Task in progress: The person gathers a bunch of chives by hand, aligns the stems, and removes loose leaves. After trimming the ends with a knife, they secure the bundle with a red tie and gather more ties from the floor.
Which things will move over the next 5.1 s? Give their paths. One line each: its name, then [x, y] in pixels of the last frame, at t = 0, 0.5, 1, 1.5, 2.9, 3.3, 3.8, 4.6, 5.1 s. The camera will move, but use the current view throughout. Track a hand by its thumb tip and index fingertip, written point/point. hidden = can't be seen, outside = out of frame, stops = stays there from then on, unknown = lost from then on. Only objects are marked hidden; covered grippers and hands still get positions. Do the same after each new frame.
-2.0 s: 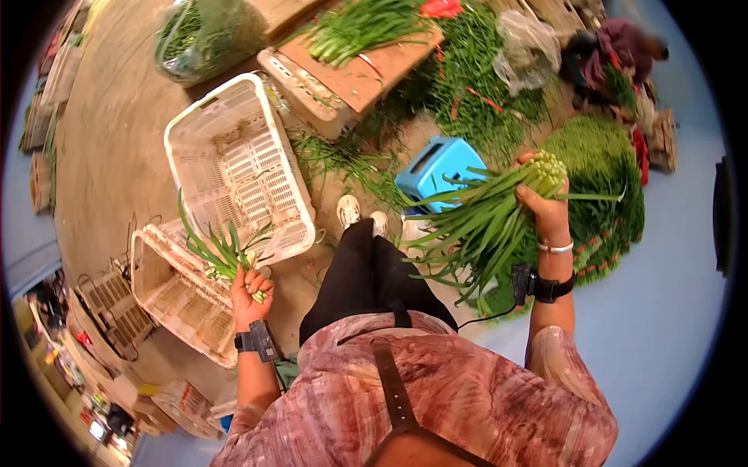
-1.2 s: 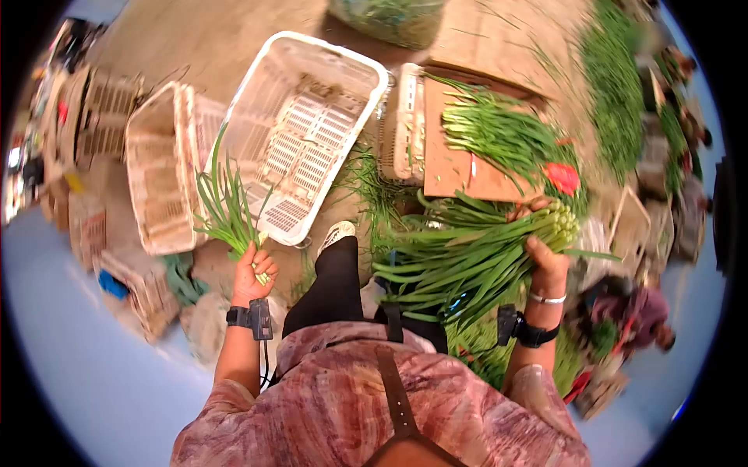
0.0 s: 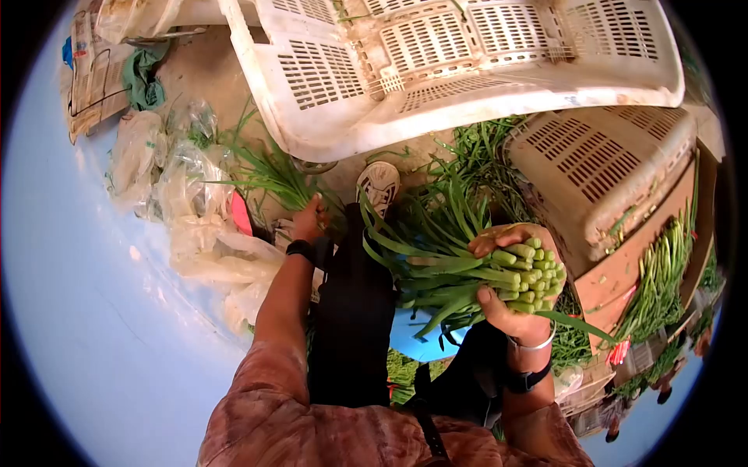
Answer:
large bunch of chives: [473, 266] [517, 280] [479, 456] [484, 392] [545, 403] [535, 421] [551, 393] [518, 391] [512, 380]
small handful of chive scraps: [278, 177] [313, 316] [313, 316] [313, 316] [313, 316] [313, 316] [313, 316] hidden hidden
left hand: [312, 194]/[317, 204] [307, 230]/[302, 209] outside/[541, 441] [435, 417]/[497, 373] [536, 401]/[563, 384] [506, 450]/[550, 419] [486, 395]/[510, 389] [454, 420]/[471, 393] [444, 412]/[461, 385]
right hand: [479, 289]/[502, 239] [519, 283]/[544, 227] outside [602, 401]/[597, 394] [564, 426]/[581, 409] [557, 414]/[573, 401] [533, 405]/[549, 390] [555, 375]/[556, 359] [562, 361]/[559, 352]

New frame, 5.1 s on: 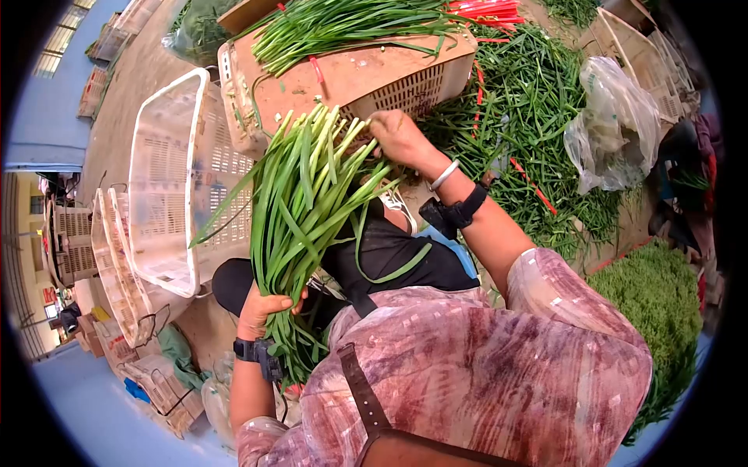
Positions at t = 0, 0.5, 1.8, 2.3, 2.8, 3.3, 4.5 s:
large bunch of chives: [302, 210] [299, 204] [316, 196] [313, 201] [311, 191] [319, 204] [321, 205]
left hand: [291, 302]/[298, 273] [285, 299]/[293, 271] [293, 293]/[304, 269] [291, 291]/[304, 267] [284, 287]/[296, 265] [286, 298]/[302, 280] [281, 298]/[302, 280]
right hand: [370, 124]/[366, 131] [366, 166]/[366, 158] [407, 173]/[405, 171] [424, 182]/[423, 177] [368, 153]/[373, 166] [432, 141]/[429, 147] [382, 163]/[374, 157]

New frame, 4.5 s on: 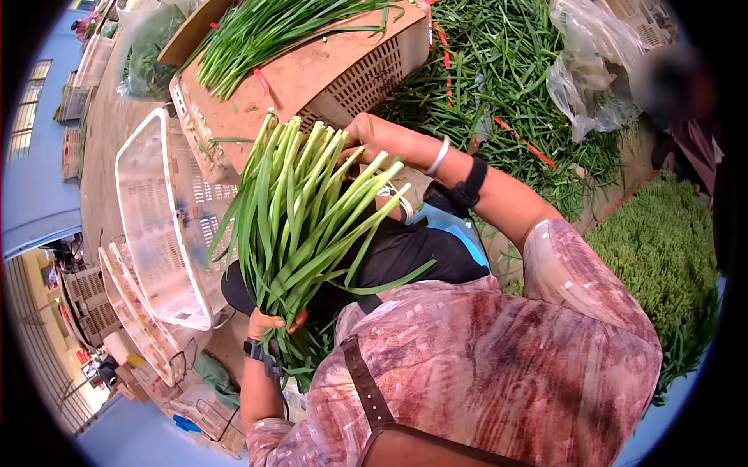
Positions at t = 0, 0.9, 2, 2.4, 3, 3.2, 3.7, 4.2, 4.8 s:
large bunch of chives: [298, 222] [293, 226] [276, 219] [276, 212] [273, 221] [272, 219] [264, 223] stops
left hand: [280, 324]/[298, 299] [288, 323]/[276, 290] [267, 300]/[246, 271] [268, 293]/[242, 267] [253, 294]/[232, 275] [250, 288]/[231, 277] [240, 283]/[212, 271] [244, 283]/[217, 265] [247, 283]/[215, 275]
right hand: [345, 167]/[335, 162] [337, 147]/[336, 131] [359, 127]/[349, 121] [308, 153]/[317, 126] [478, 59]/[477, 63] [473, 112]/[470, 92] [323, 195]/[316, 180] [454, 203]/[451, 185] [307, 210]/[301, 196]

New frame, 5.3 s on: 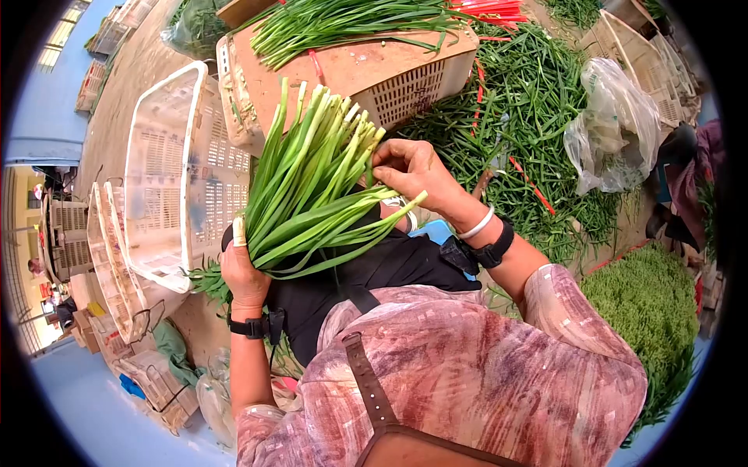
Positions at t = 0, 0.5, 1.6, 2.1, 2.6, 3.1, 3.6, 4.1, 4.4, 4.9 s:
large bunch of chives: [304, 193] [306, 191] [310, 197] [309, 197] [307, 198] [312, 200] [310, 208] [270, 224] [287, 228] [279, 244]
left hand: [269, 246]/[237, 221] [265, 245]/[236, 221] [280, 267]/[252, 236] [272, 265]/[249, 241] [271, 265]/[250, 245] [269, 262]/[249, 244] [259, 270]/[250, 253] [219, 267]/[198, 250] [234, 282]/[225, 258] [242, 281]/[218, 265]
right hand: [372, 170]/[371, 164] [367, 164]/[359, 157] [465, 141]/[463, 140] [397, 167]/[399, 167] [447, 151]/[450, 154] [374, 121]/[373, 123] [539, 85]/[543, 74] [380, 256]/[363, 246] [405, 254]/[401, 231] [369, 296]/[350, 279]

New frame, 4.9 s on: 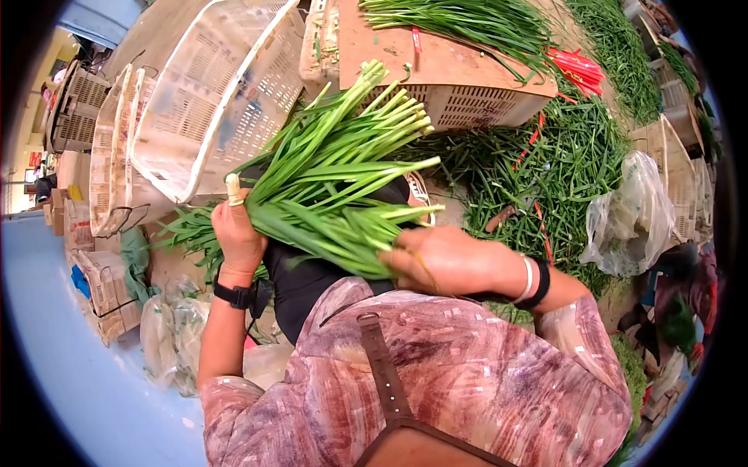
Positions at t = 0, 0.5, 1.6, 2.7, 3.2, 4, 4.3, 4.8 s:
large bunch of chives: [321, 187] [331, 188] [339, 200] [349, 199] [356, 195] [336, 199] [325, 200] [260, 229]
left hand: [263, 210]/[249, 182] [269, 214]/[258, 189] [270, 224]/[272, 203] [269, 224]/[273, 202] [272, 221]/[273, 198] [271, 222]/[274, 203] [264, 225]/[266, 206] [218, 214]/[217, 190]
right hand: [401, 270]/[389, 246] [406, 219]/[403, 194] [383, 104]/[386, 103] [466, 104]/[471, 104] [427, 127]/[438, 127] [501, 141]/[500, 144] [463, 113]/[469, 92] [248, 218]/[243, 170]

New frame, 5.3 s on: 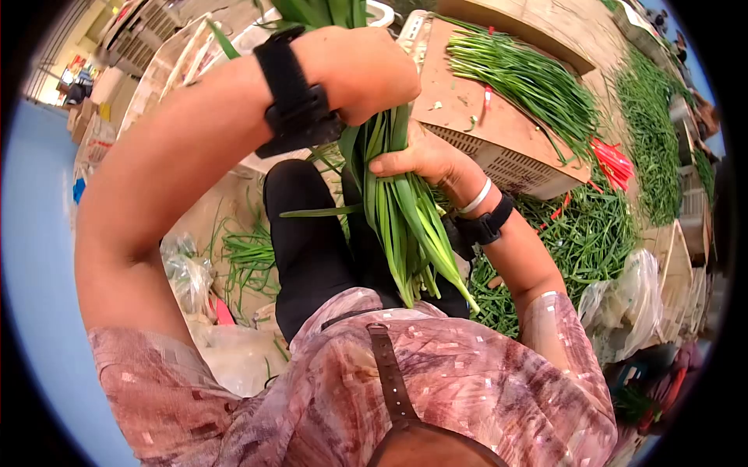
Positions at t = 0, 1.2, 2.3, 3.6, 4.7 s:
large bunch of chives: [392, 187] [424, 99] [447, 73] [446, 68] [465, 85]
left hand: [352, 97]/[373, 87] [372, 163]/[404, 160] [425, 95]/[440, 100] [439, 102]/[439, 99] [464, 146]/[466, 127]
right hand: [371, 168]/[351, 137] [445, 73]/[413, 68] [479, 88]/[461, 93] [452, 102]/[459, 98] [472, 124]/[451, 126]

